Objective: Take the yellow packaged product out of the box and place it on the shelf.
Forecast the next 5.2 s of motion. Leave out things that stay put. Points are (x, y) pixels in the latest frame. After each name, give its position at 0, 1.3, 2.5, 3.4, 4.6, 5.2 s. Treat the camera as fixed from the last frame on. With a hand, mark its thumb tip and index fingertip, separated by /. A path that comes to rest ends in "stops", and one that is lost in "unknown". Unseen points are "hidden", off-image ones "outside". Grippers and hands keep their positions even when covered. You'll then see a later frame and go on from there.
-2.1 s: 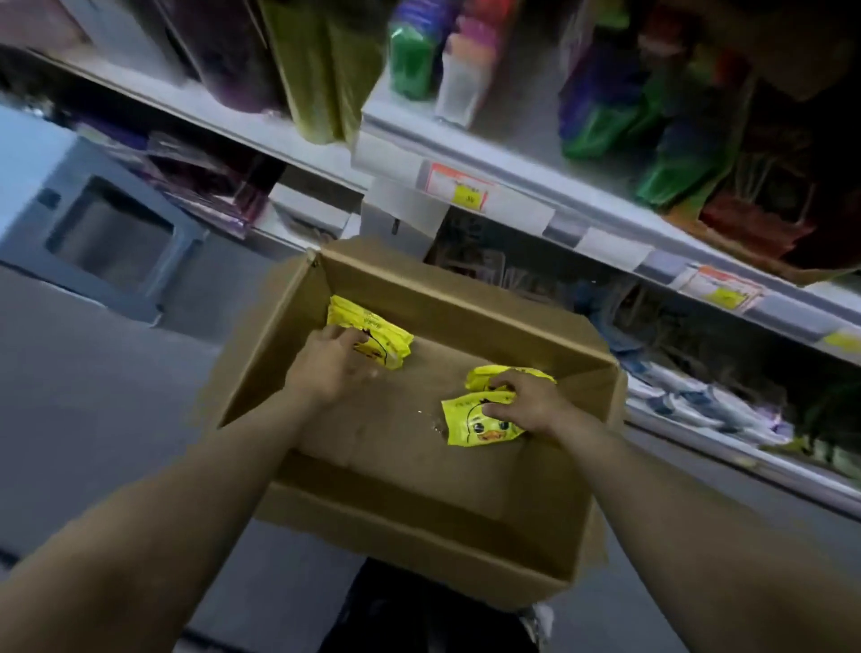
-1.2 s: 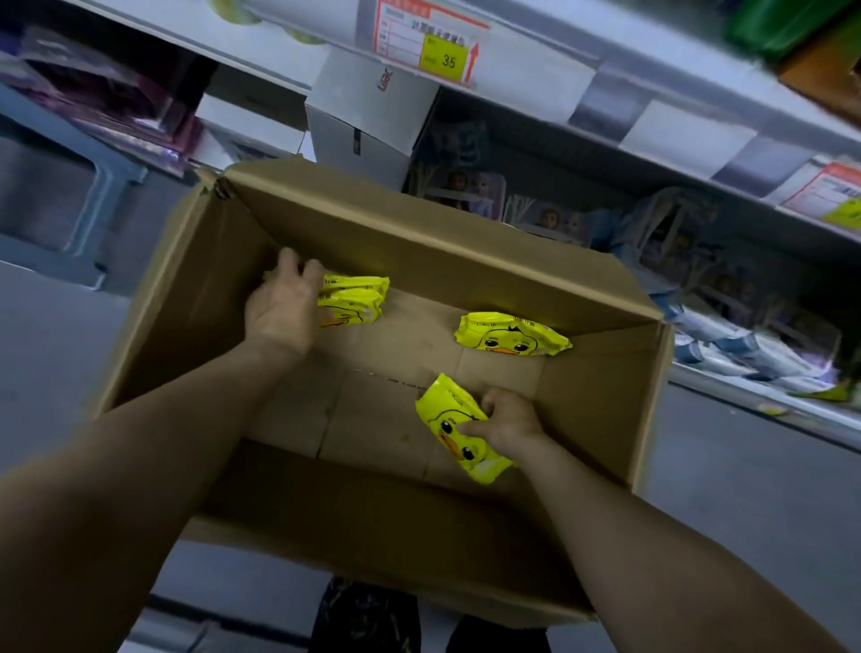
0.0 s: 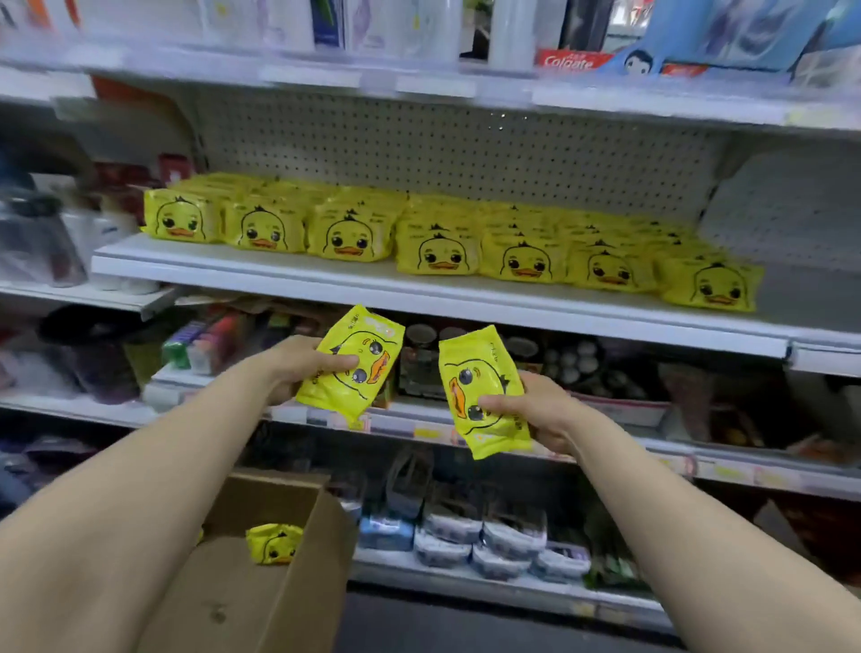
yellow duck wipes pack: (354, 364) (526, 282) (438, 247) stops
yellow duck wipes pack: (482, 390) (626, 286) (529, 263) stops
yellow duck wipes pack: (148, 504) (148, 504) (148, 504) (148, 504) (172, 535) (164, 480)
yellow duck wipes pack: (274, 544) (274, 544) (274, 544) (274, 544) (256, 559) (236, 488)
left hand: (355, 368)/(357, 365) (533, 263)/(531, 236) (426, 324)/(399, 287) (168, 480)/(149, 462) (157, 543)/(161, 533) (170, 467)/(168, 476)
right hand: (480, 413)/(479, 395) (627, 272)/(631, 253) (507, 322)/(505, 275) (241, 483)/(256, 459) (264, 550)/(278, 548) (214, 495)/(247, 497)

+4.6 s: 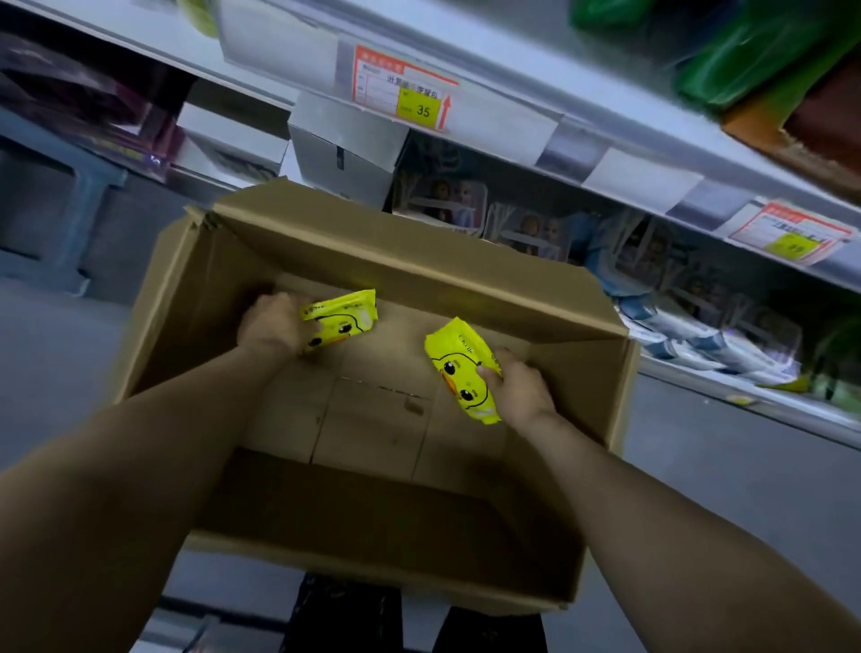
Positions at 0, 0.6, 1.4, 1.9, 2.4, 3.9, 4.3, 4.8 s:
yellow duck wipes pack: (338, 318) (395, 343) hidden hidden hidden hidden hidden hidden
yellow duck wipes pack: (465, 370) (567, 402) hidden hidden hidden hidden hidden hidden
left hand: (320, 326)/(315, 305) (394, 314)/(388, 325) unknown
right hand: (481, 366)/(489, 357) (560, 453)/(559, 394) unknown

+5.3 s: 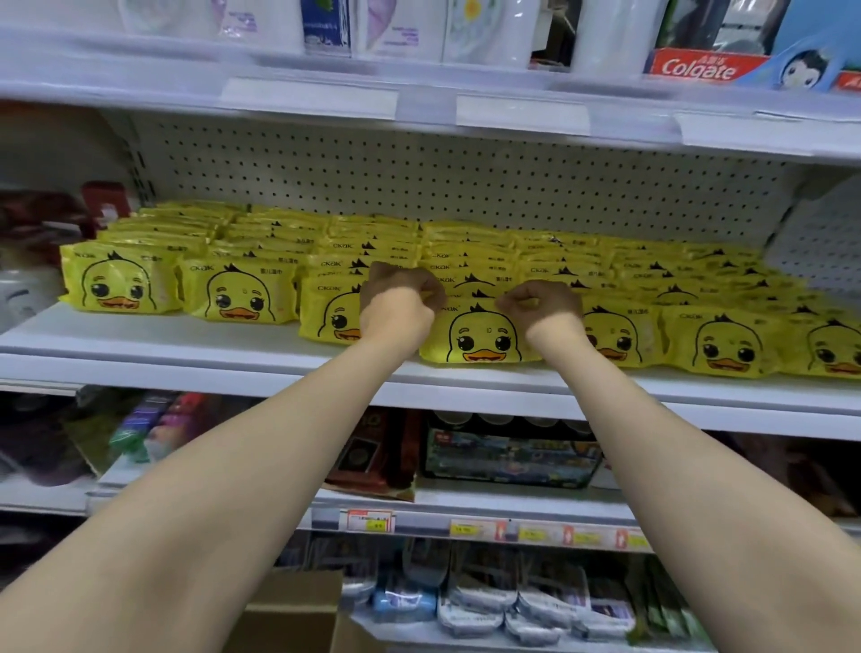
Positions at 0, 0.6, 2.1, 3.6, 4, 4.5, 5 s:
yellow duck wipes pack: (340, 311) (358, 315) (354, 310) (323, 305) stops
yellow duck wipes pack: (120, 279) (120, 279) (120, 279) (120, 279) (110, 280) (136, 279) (153, 267)
left hand: (438, 294)/(439, 292) (323, 280)/(319, 272) (320, 274)/(305, 252) outside (99, 307)/(106, 209) (121, 305)/(132, 202) (138, 290)/(158, 199)
right hand: (499, 299)/(501, 304) (401, 290)/(406, 279) (381, 282)/(401, 259) (54, 328)/(113, 266) (104, 302)/(147, 223) (140, 306)/(158, 211) (160, 290)/(179, 200)

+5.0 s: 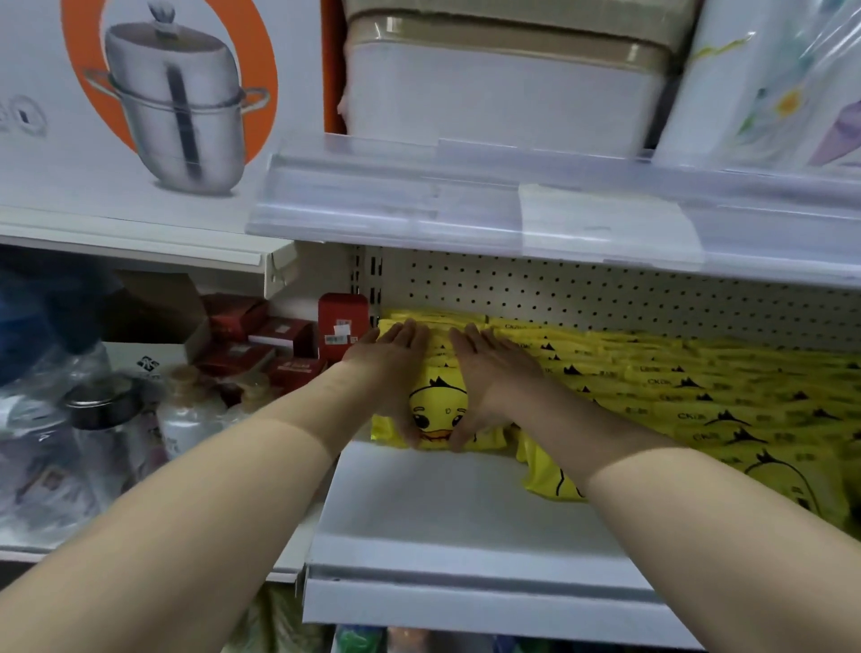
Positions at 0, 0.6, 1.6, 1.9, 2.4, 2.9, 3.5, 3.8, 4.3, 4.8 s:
yellow duck wipes pack: (437, 411) (436, 403) (446, 419) (449, 422) (453, 420) (437, 411) stops
yellow duck wipes pack: (558, 471) (558, 471) (558, 471) (558, 471) (558, 471) (602, 467) (586, 437) (583, 427) (579, 418) (578, 416)
left hand: (418, 442)/(426, 319) (415, 433)/(424, 319) (408, 316)/(386, 319) (409, 314)/(385, 311) (418, 304)/(389, 306) (593, 481)/(568, 346) (572, 474)/(562, 341) (563, 462)/(558, 337) (558, 453)/(557, 341) (559, 450)/(557, 335)
right hand: (449, 443)/(454, 322) (445, 437)/(452, 321) (443, 333)/(456, 319) (447, 338)/(457, 322) (453, 335)/(461, 319) (604, 466)/(599, 355) (593, 467)/(591, 345) (589, 454)/(583, 336) (583, 447)/(580, 334) (583, 445)/(581, 335)

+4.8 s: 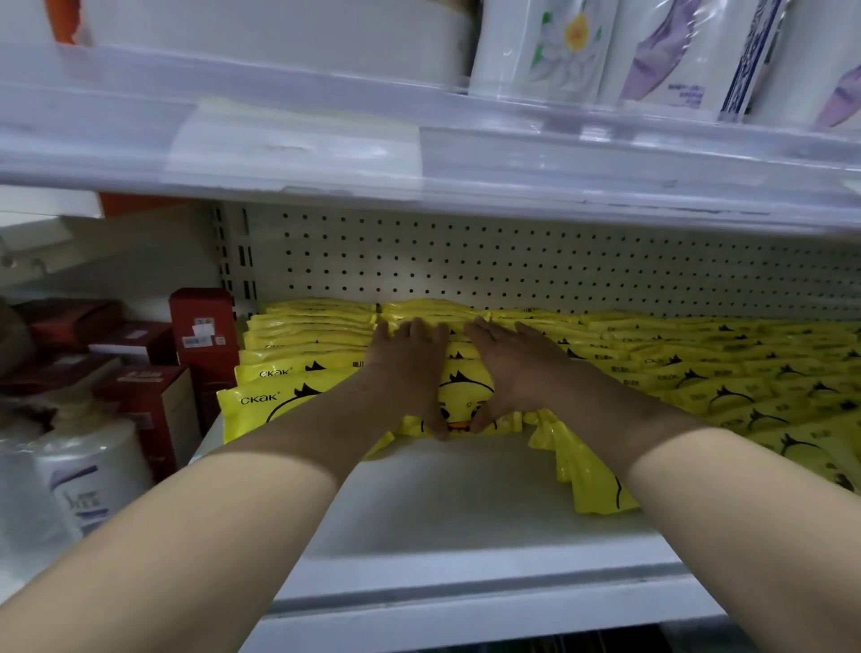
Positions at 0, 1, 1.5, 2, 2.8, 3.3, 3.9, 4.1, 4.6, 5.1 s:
yellow duck wipes pack: (605, 478) (605, 478) (605, 478) (605, 478) (605, 478) (605, 478) (605, 478) (605, 478) (649, 455) (631, 438)
yellow duck wipes pack: (282, 411) (306, 411) (302, 417) (297, 417) (310, 417) (312, 416) (293, 414) stops
left hand: (446, 438)/(443, 318) (285, 452)/(314, 314) (263, 461)/(281, 314) (280, 384)/(280, 354) (275, 339)/(290, 339) (302, 348)/(306, 349) (448, 339)/(422, 318) (577, 399)/(519, 334) (606, 487)/(582, 352) (607, 473)/(579, 335)
right hand: (467, 430)/(466, 315) (317, 447)/(333, 316) (344, 456)/(345, 316) (336, 375)/(345, 355) (344, 338)/(344, 349) (355, 328)/(345, 348) (505, 374)/(518, 300) (612, 410)/(615, 318) (634, 485)/(629, 369) (620, 464)/(604, 341)

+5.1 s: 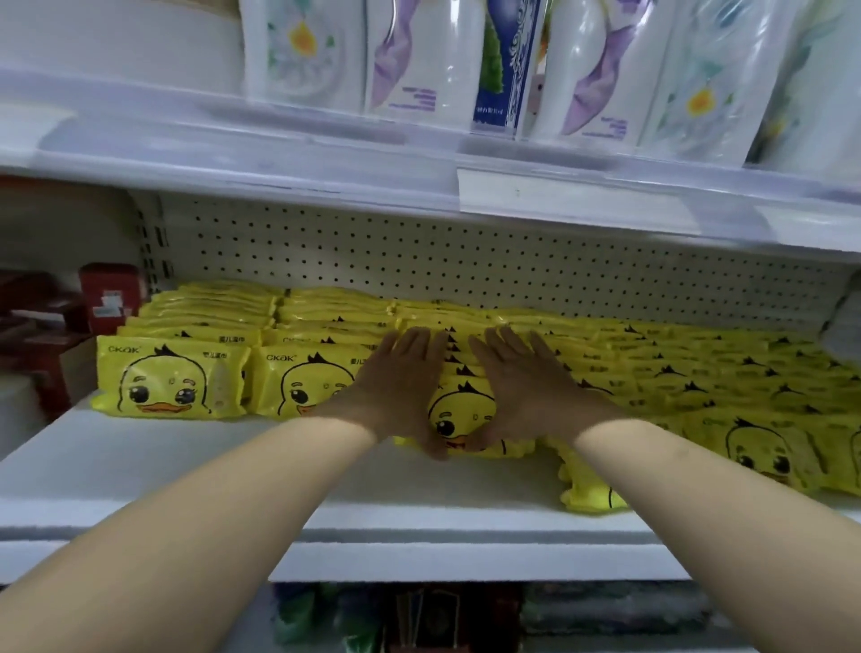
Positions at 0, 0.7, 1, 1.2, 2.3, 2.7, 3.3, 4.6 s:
yellow duck wipes pack: (464, 419) (460, 397) (456, 391) (454, 385) (453, 384) (458, 389) (451, 393) (451, 393)
left hand: (448, 452)/(444, 324) (444, 424)/(440, 308) (440, 417)/(433, 305) (438, 412)/(431, 305) (442, 410)/(434, 303) (451, 383)/(428, 298) (330, 394)/(323, 295) (328, 369)/(331, 318)
right hand: (462, 444)/(472, 331) (473, 426)/(468, 316) (470, 418)/(465, 313) (466, 411)/(463, 308) (466, 412)/(462, 309) (492, 312)/(492, 298) (407, 345)/(424, 298) (334, 361)/(347, 328)

